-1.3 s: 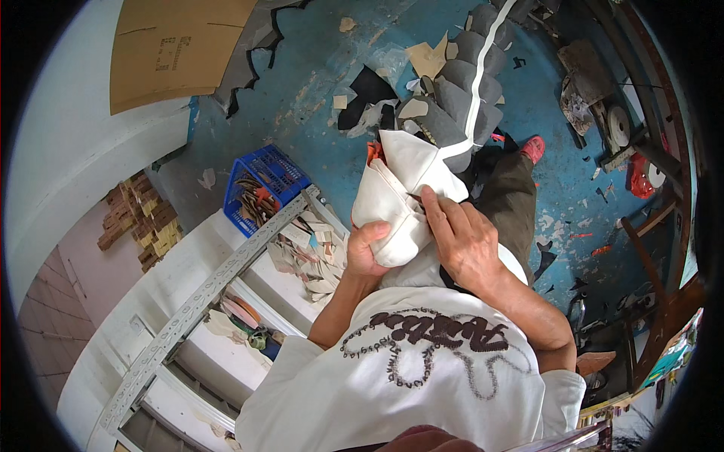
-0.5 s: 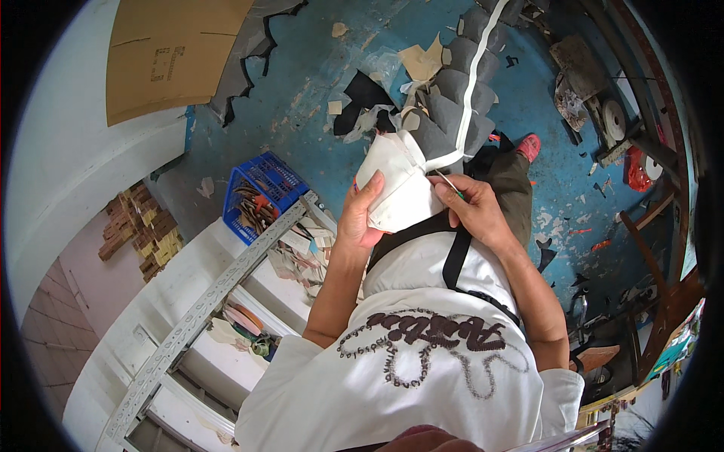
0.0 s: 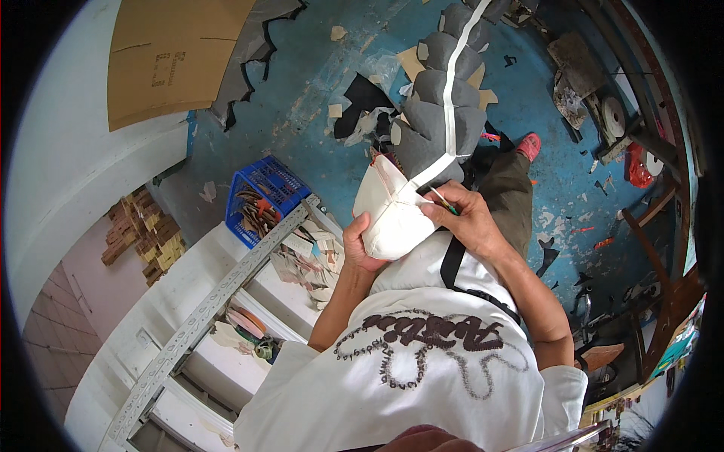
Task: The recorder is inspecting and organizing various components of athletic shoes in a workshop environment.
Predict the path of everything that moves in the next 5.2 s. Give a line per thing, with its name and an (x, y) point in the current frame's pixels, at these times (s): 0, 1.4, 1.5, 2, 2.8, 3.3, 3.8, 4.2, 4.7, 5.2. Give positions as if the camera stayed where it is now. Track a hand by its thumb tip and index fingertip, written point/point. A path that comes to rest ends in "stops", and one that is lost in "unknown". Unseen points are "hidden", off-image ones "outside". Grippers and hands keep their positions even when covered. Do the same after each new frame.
stack of white shoe uppers: (391, 212) (385, 206) (389, 206) (416, 206) (470, 206) (481, 255) (482, 276) (498, 280) (492, 280) (503, 280)
taped chain of gray shoe uppers: (448, 96) (454, 101) (456, 100) (455, 104) (493, 98) (508, 121) (519, 130) (522, 122) (518, 128) (532, 131)
green-handled thread snips: (445, 201) (425, 190) (429, 190) (469, 188) (520, 187) (544, 243) (567, 187) (558, 202) (550, 247) (543, 260)
left hand: (354, 211)/(385, 188) (365, 228)/(381, 178) (370, 226)/(387, 178) (420, 237)/(427, 188) (452, 215)/(453, 191) (449, 265)/(465, 227) (460, 295)/(467, 234) (475, 305)/(475, 237) (473, 309)/(472, 239) (490, 310)/(487, 239)
right hand: (425, 209)/(424, 204) (446, 211)/(440, 182) (447, 210)/(442, 177) (470, 213)/(465, 188) (512, 197)/(507, 186) (535, 255)/(531, 239) (552, 217)/(549, 202) (551, 212)/(557, 199) (571, 252)/(570, 233) (561, 268)/(558, 241)

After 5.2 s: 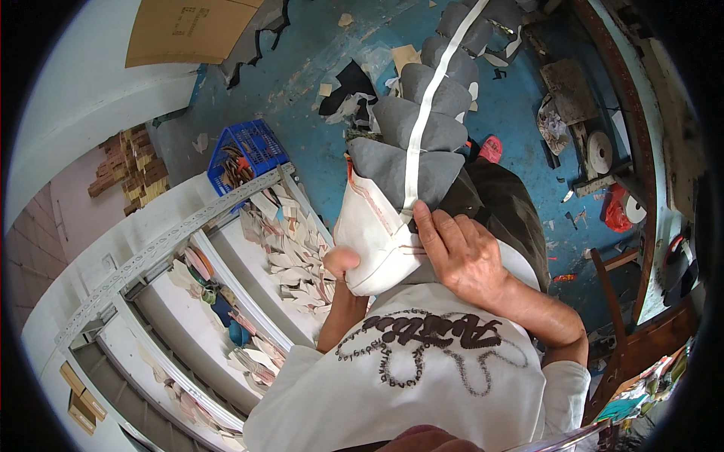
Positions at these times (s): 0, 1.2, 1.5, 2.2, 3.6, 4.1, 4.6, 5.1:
stack of white shoe uppers: (374, 237) (377, 226) (382, 202) (388, 200) (403, 212) (399, 208) (417, 174) (405, 209)
taped chain of gray shoe uppers: (428, 105) (467, 95) (453, 91) (457, 93) (467, 94) (463, 91) (478, 76) (465, 94)
green-handled thread snips: (412, 224) (460, 155) (445, 186) (458, 198) (435, 182) (464, 175) (481, 165) (488, 206)
left hand: (352, 259)/(370, 197) (353, 247)/(364, 195) (367, 216)/(364, 186) (367, 202)/(376, 183) (389, 234)/(400, 178) (391, 231)/(399, 181) (389, 166)/(405, 153) (374, 209)/(395, 177)
right hand: (440, 242)/(425, 205) (444, 158)/(445, 161) (431, 196)/(428, 194) (449, 199)/(455, 194) (456, 212)/(453, 177) (475, 189)/(477, 157) (467, 172)/(459, 169) (471, 207)/(471, 190)

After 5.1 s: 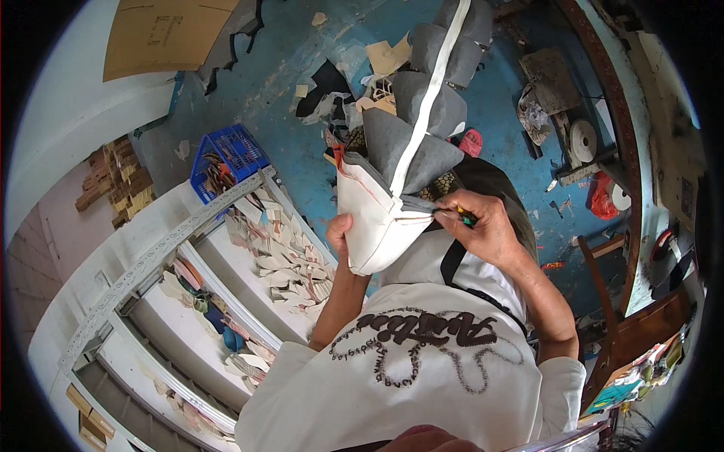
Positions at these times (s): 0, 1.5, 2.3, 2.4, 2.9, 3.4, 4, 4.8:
stack of white shoe uppers: (376, 219) (376, 216) (401, 173) (393, 170) (386, 200) (385, 207) (373, 207) (373, 202)
taped chain of gray shoe uppers: (431, 99) (441, 91) (459, 69) (454, 69) (442, 78) (452, 80) (452, 77) (448, 70)
green-handled thread snips: (458, 215) (410, 192) (455, 165) (457, 175) (468, 201) (481, 151) (454, 154) (405, 162)
left hand: (345, 222)/(365, 187) (351, 238)/(372, 178) (365, 164)/(386, 149) (365, 165)/(380, 149) (340, 192)/(377, 162) (351, 212)/(374, 161) (332, 214)/(362, 156) (345, 210)/(369, 150)
right hand: (441, 217)/(440, 200) (433, 217)/(427, 189) (445, 173)/(432, 157) (449, 174)/(437, 155) (447, 195)/(447, 186) (461, 154)/(471, 136) (456, 191)/(449, 147) (444, 197)/(425, 152)

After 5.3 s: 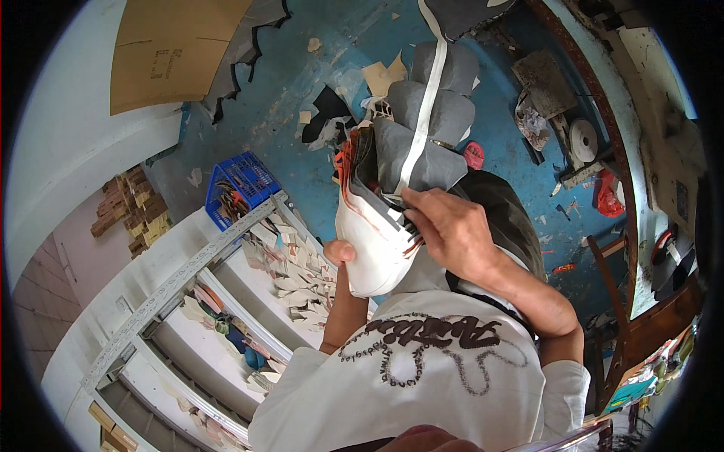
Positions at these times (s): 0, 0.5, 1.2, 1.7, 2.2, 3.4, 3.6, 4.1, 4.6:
stack of white shoe uppers: (374, 235) (381, 210) (376, 201) (365, 205) (364, 214) (319, 137) (313, 129) stops
taped chain of gray shoe uppers: (429, 107) (433, 88) (423, 66) (432, 73) (433, 71) (410, 15) (407, 11) stops
green-handled thread snips: (397, 201) (450, 162) (473, 145) (459, 152) (411, 181) (351, 101) (343, 91) (352, 94) (346, 100)
left hand: (348, 245)/(370, 187) (326, 213)/(365, 171) (326, 197)/(359, 167) (327, 216)/(345, 160) (328, 232)/(356, 161) (289, 151)/(325, 100) (286, 142)/(322, 94) (284, 142)/(325, 99) (283, 144)/(324, 100)
right hand: (418, 220)/(411, 195) (431, 167)/(428, 155) (455, 151)/(460, 126) (448, 159)/(456, 144) (441, 196)/(429, 168) (379, 125)/(369, 94) (368, 120)/(365, 87) (385, 133)/(369, 90) (377, 126)/(361, 91)

